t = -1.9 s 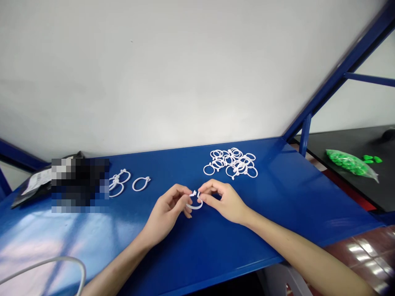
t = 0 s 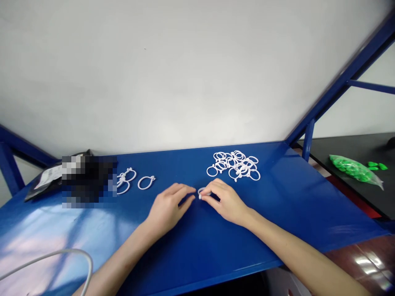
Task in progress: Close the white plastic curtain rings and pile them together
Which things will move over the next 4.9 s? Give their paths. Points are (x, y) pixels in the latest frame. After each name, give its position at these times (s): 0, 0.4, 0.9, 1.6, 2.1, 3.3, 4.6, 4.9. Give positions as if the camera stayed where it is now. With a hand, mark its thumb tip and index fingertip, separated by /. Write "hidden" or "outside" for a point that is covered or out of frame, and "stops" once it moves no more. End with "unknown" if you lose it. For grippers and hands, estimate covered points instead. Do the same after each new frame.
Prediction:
white plastic curtain ring: (202, 193) (233, 169) hidden hidden hidden hidden hidden hidden
white plastic curtain ring: (146, 183) (168, 194) (201, 210) (203, 208) (202, 204) (200, 207) hidden hidden
white plastic curtain ring: (122, 187) (122, 187) (122, 187) (122, 187) (122, 187) (122, 187) (171, 181) (198, 205)
left hand: (190, 195)/(194, 193) (154, 180)/(156, 179) (198, 209)/(204, 208) (200, 203)/(198, 206) (199, 201)/(198, 201) (199, 205)/(200, 210) (169, 185)/(168, 187) (195, 199)/(197, 205)
right hand: (203, 197)/(202, 199) (229, 168)/(227, 166) (201, 208)/(198, 204) (201, 203)/(201, 202) (202, 196)/(201, 197) (201, 203)/(202, 210) (215, 181)/(212, 179) (201, 204)/(198, 201)

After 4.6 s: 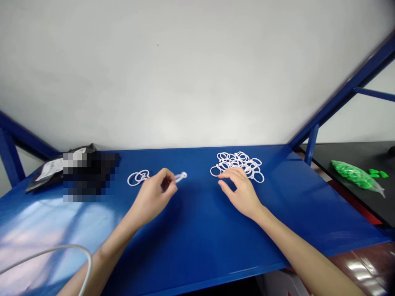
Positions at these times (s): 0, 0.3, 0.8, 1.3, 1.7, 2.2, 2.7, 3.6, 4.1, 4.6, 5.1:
white plastic curtain ring: (177, 178) (205, 204) (205, 204) (205, 206) (205, 211) (229, 173) hidden hidden hidden hidden hidden
white plastic curtain ring: (143, 175) (143, 175) (143, 175) (143, 175) (143, 175) hidden hidden (210, 211) (203, 217) (215, 215) (219, 189)
white plastic curtain ring: (135, 179) (135, 179) (135, 179) (135, 179) (135, 179) (141, 175) (144, 172) (204, 199) (208, 206) (206, 206) (199, 200)
left hand: (174, 183)/(173, 185) (201, 198)/(202, 203) (203, 197)/(200, 203) (205, 201)/(203, 206) (205, 208)/(204, 213) (150, 176)/(156, 167) (147, 173)/(146, 174) (192, 195)/(191, 201) (199, 202)/(196, 211) (197, 199)/(195, 210) (192, 195)/(191, 203)
right hand: (220, 181)/(217, 179) (206, 203)/(203, 200) (207, 200)/(206, 203) (205, 203)/(206, 210) (204, 209)/(207, 216) (224, 174)/(223, 176) (227, 172)/(226, 168) (205, 203)/(199, 191) (201, 212)/(204, 213) (205, 206)/(207, 211) (217, 184)/(225, 193)

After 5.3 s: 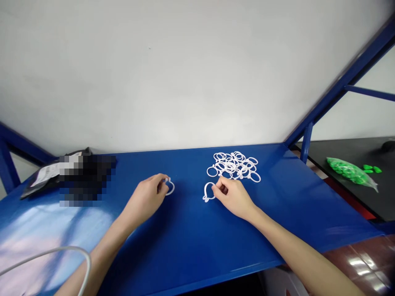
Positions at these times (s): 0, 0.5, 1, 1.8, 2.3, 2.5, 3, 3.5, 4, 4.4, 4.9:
white plastic curtain ring: (209, 192) (209, 212) (193, 219) (199, 204) (201, 205) (201, 206) (202, 211) (201, 208) (201, 210) (201, 199) (241, 165)
white plastic curtain ring: (168, 187) (154, 185) stops
left hand: (165, 183)/(169, 183) (197, 210)/(207, 201) (197, 208)/(201, 208) (198, 199)/(198, 202) (198, 199)/(197, 201) (200, 201)/(198, 203) (203, 205)/(199, 207) (202, 203)/(200, 203) (201, 204)/(199, 205) (192, 196)/(195, 195) (152, 181)/(152, 185)
right hand: (213, 186)/(220, 195) (208, 201)/(216, 209) (205, 198)/(207, 205) (202, 201)/(202, 201) (202, 200)/(202, 198) (202, 201)/(202, 201) (201, 205)/(204, 212) (201, 202)/(202, 205) (202, 206)/(201, 203) (206, 196)/(204, 196) (237, 162)/(236, 160)

